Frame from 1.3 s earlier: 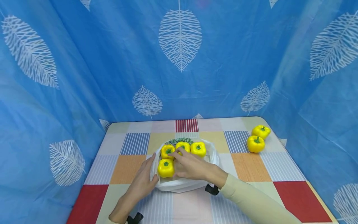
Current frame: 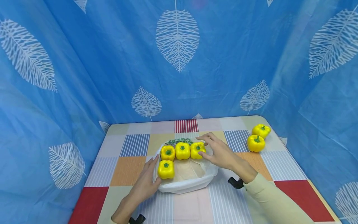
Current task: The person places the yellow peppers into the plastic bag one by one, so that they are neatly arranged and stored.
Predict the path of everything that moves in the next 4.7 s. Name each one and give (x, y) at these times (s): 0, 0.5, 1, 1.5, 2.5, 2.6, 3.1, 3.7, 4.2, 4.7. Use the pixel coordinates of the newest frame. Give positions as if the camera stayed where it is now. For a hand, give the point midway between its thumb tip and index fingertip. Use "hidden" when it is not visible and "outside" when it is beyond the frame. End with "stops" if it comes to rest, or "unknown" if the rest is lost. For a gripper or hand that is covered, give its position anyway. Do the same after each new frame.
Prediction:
right hand: (199, 147) (213, 142) (228, 139) (242, 138) (257, 138) (257, 138) (257, 140) stops

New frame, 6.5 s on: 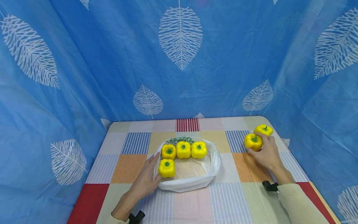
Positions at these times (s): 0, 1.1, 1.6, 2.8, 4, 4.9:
yellow bell pepper: (253, 142) (245, 141) (238, 142) (220, 146) (203, 153) (194, 156)
right hand: (254, 142) (245, 141) (238, 141) (219, 147) (201, 152) (194, 155)

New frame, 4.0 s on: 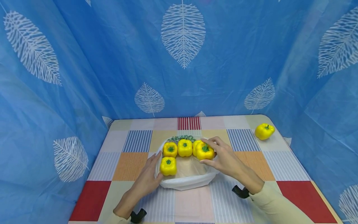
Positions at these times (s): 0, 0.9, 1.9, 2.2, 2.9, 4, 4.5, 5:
yellow bell pepper: (205, 152) (196, 154) (188, 159) (187, 161) (184, 165) stops
right hand: (203, 151) (196, 154) (188, 160) (187, 162) (184, 166) (188, 163) (197, 153) (208, 143)

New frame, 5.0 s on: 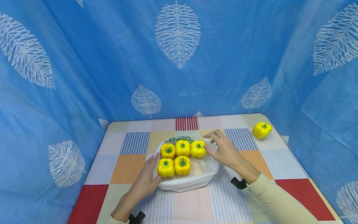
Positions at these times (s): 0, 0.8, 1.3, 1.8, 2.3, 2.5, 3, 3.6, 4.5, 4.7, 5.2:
right hand: (206, 143) (227, 132) (236, 130) (248, 125) (262, 124) (265, 125) (266, 126) stops

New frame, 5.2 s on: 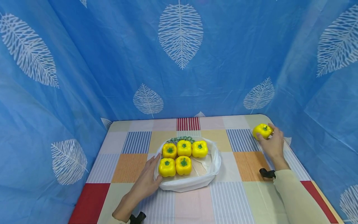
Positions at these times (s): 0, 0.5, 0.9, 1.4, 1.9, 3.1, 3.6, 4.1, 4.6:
yellow bell pepper: (262, 132) (258, 131) (254, 132) (248, 134) (240, 137) (220, 144) (210, 150) (206, 154) (201, 162)
right hand: (268, 129) (262, 129) (258, 130) (251, 131) (243, 134) (222, 144) (212, 149) (206, 154) (202, 162)

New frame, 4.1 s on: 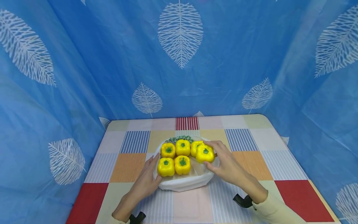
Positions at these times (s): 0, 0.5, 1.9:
yellow bell pepper: (205, 154) (201, 162) (198, 163)
right hand: (205, 154) (201, 161) (198, 164)

